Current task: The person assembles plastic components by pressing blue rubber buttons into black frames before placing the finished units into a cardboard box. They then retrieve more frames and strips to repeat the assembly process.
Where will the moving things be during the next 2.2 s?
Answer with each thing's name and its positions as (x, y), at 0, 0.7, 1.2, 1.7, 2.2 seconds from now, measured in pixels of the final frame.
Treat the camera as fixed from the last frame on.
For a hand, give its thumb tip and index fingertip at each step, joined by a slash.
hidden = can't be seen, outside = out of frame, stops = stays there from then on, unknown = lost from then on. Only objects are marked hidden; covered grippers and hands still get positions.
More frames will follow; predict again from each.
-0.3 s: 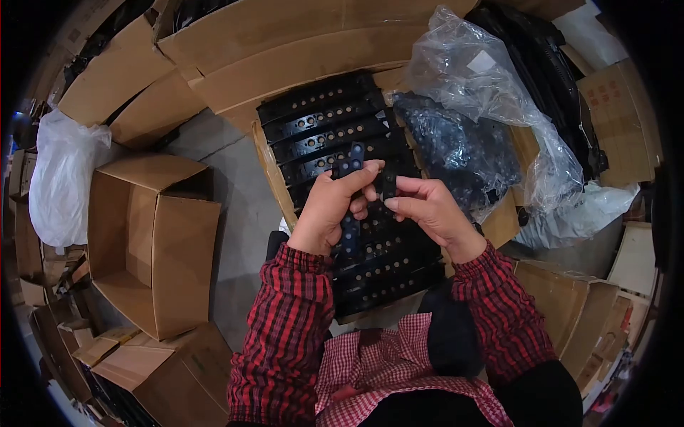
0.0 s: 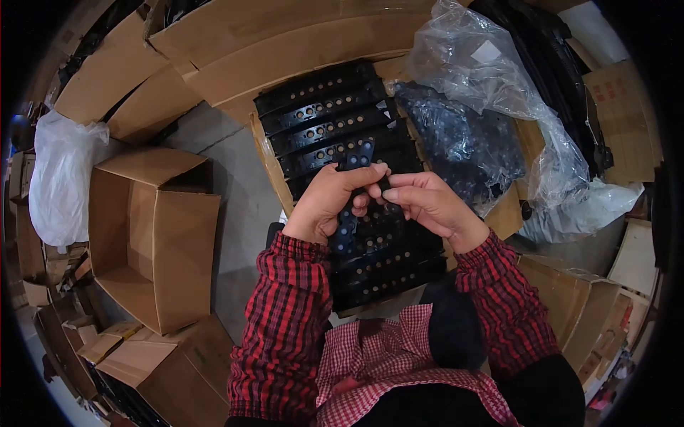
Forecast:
blue rubber button strip: (384, 190) (319, 99) (308, 81) (307, 81) (314, 83)
bunch of blue rubber button strips: (351, 192) (281, 99) (274, 92) (268, 86) (281, 88)
left hand: (380, 167)/(384, 173) (300, 100)/(294, 100) (283, 88)/(279, 90) (276, 85)/(271, 89) (290, 85)/(283, 95)
right hand: (393, 191)/(376, 188) (345, 85)/(342, 89) (329, 80)/(329, 75) (339, 75)/(326, 67) (347, 83)/(332, 75)

